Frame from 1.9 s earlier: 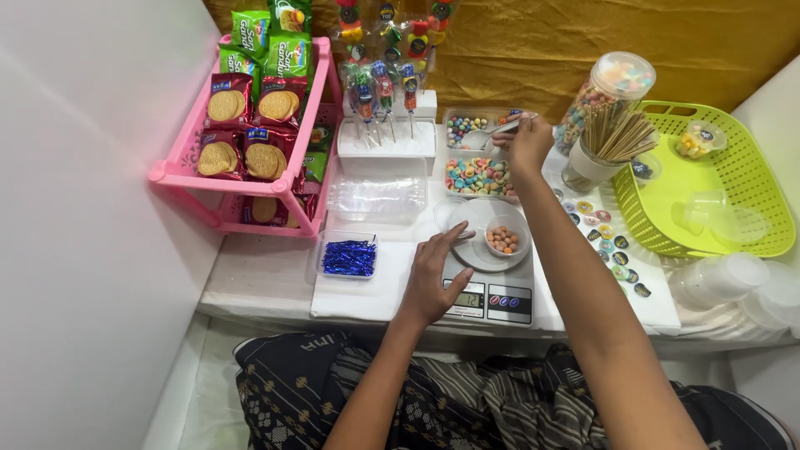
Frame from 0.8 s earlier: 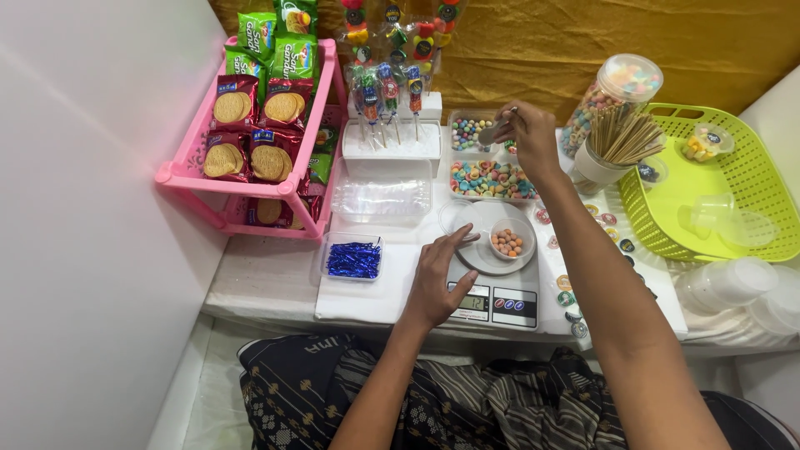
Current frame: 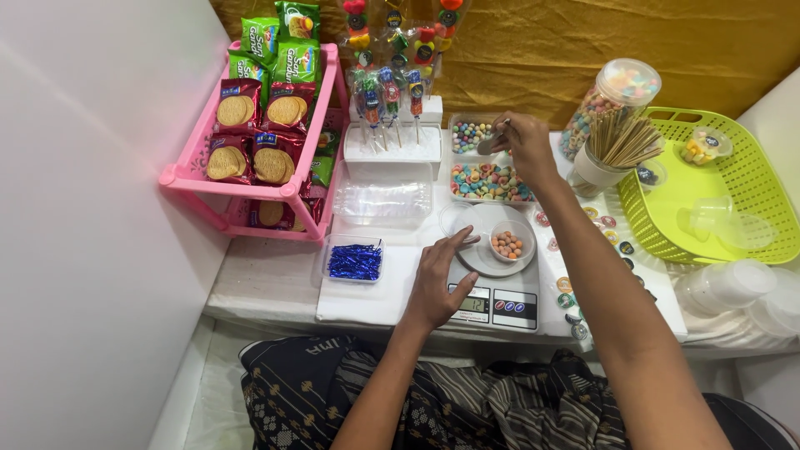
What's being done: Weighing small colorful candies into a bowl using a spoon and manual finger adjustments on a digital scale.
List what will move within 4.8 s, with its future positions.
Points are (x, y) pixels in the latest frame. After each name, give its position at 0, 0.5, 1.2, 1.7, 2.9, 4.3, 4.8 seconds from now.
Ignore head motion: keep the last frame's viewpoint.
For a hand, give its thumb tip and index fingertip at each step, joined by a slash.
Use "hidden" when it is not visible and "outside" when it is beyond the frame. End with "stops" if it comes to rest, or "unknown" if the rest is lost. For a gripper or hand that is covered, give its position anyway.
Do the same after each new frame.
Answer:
metal spoon: (499, 135) (499, 135) (500, 134) (491, 133) (494, 135) (561, 248) (559, 258)
right hand: (500, 120)/(491, 133) (503, 114)/(493, 132) (516, 112)/(499, 126) (502, 108)/(488, 124) (517, 119)/(499, 128) (595, 241)/(566, 245) (588, 267)/(563, 254)

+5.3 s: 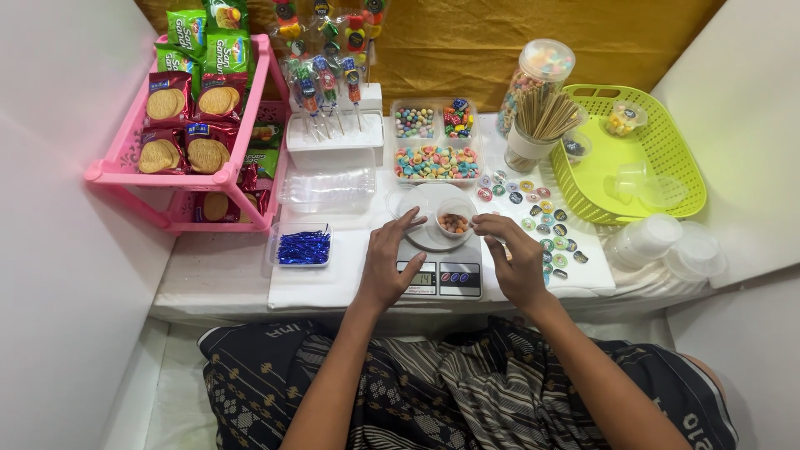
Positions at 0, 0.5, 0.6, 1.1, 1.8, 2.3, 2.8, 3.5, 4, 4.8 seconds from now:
metal spoon: (472, 225) (472, 229) (473, 228) (481, 223) (443, 116) (442, 117) (452, 120) (498, 207) (478, 223) (433, 117)
right hand: (487, 230)/(473, 229) (487, 237)/(472, 237) (487, 236)/(473, 235) (505, 233)/(485, 229) (451, 115)/(441, 113) (450, 110)/(438, 114) (480, 116)/(460, 113) (550, 194)/(515, 202) (482, 222)/(473, 220) (440, 120)/(431, 112)

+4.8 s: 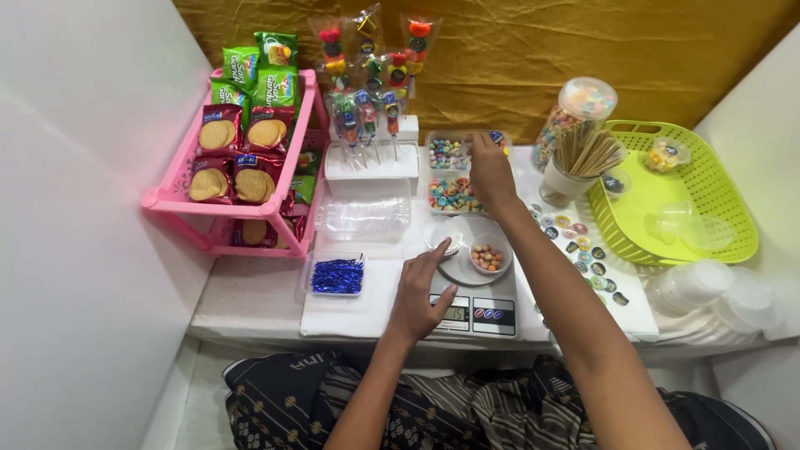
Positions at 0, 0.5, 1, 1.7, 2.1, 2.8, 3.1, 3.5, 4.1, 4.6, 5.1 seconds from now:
metal spoon: (469, 148) (476, 142) (470, 148) (479, 151) (480, 149) (528, 190) (527, 238) (518, 254) (523, 254) (510, 170) (474, 145)
right hand: (476, 150)/(467, 142) (486, 134)/(478, 139) (487, 135)/(475, 143) (502, 145)/(485, 144) (507, 147)/(489, 143) (572, 185)/(544, 186) (581, 229)/(551, 234) (537, 248)/(517, 246) (547, 252)/(523, 247) (533, 169)/(514, 163) (482, 148)/(469, 139)

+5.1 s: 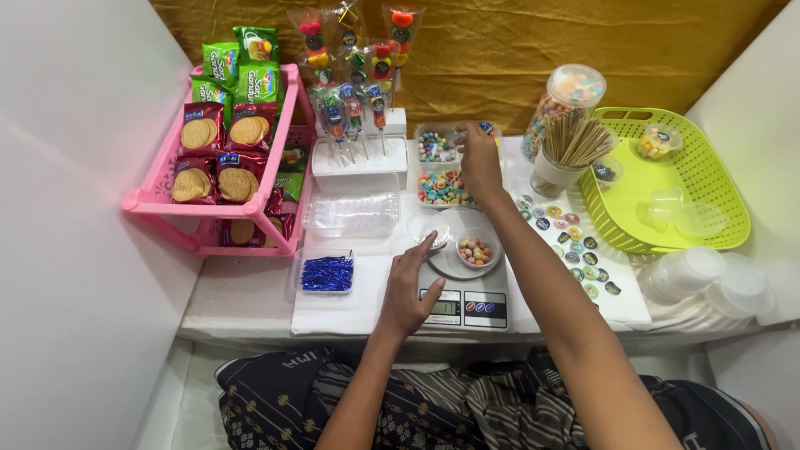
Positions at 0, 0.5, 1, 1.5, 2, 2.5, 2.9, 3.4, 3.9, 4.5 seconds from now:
metal spoon: (461, 138) (468, 135) (455, 135) (464, 136) (517, 176) (515, 257) (507, 265) (508, 270) (512, 266) (473, 157)
right hand: (469, 140)/(456, 131) (487, 128)/(471, 127) (474, 124)/(460, 125) (492, 135)/(475, 131) (552, 170)/(527, 171) (548, 261)/(524, 253) (536, 278)/(516, 266) (546, 281)/(523, 271) (557, 274)/(529, 269) (494, 155)/(476, 154)

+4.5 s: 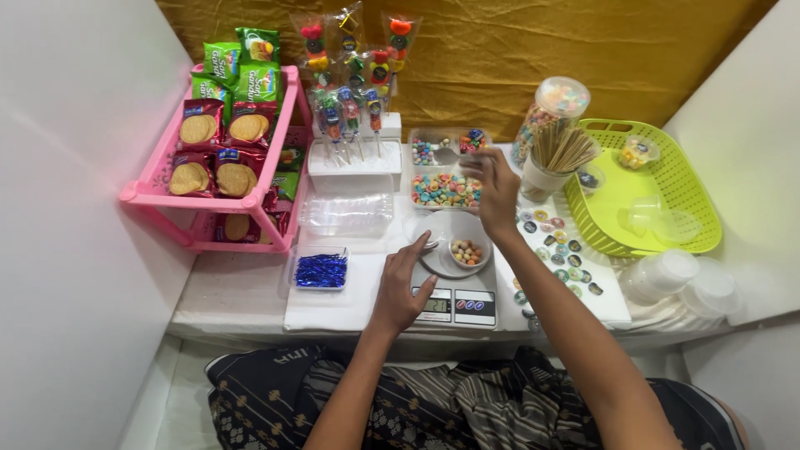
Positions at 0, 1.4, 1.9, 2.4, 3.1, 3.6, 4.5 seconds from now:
metal spoon: (469, 157) (454, 140) (448, 142) (449, 137) (459, 146) (455, 146) (471, 147)
right hand: (489, 156)/(471, 155) (473, 124)/(457, 130) (463, 123)/(446, 133) (461, 121)/(448, 131) (480, 131)/(464, 136) (480, 133)/(465, 137) (499, 139)/(484, 139)

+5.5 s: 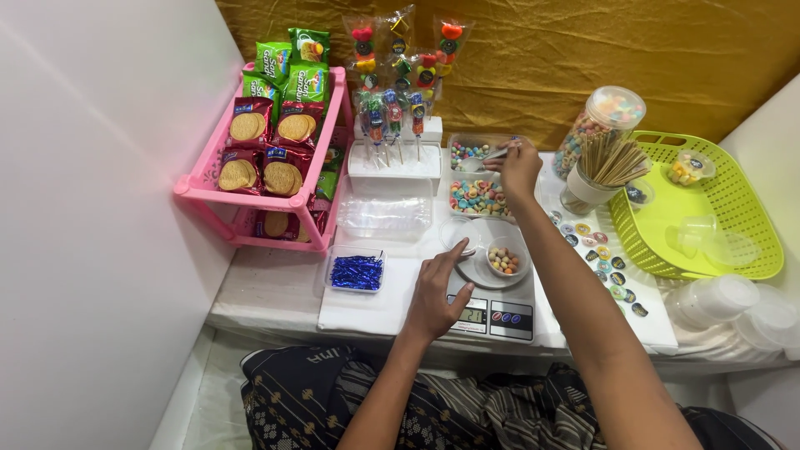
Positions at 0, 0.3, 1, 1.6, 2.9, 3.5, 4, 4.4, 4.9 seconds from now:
metal spoon: (492, 155) (494, 156) (495, 154) (491, 155) (556, 253) (551, 252) (550, 253) (539, 196) (479, 144)
right hand: (517, 144)/(500, 147) (523, 149)/(505, 149) (518, 143)/(501, 145) (520, 146)/(503, 147) (604, 245)/(570, 248) (599, 249)/(565, 248) (579, 258)/(555, 254) (556, 197)/(539, 188) (483, 135)/(476, 138)

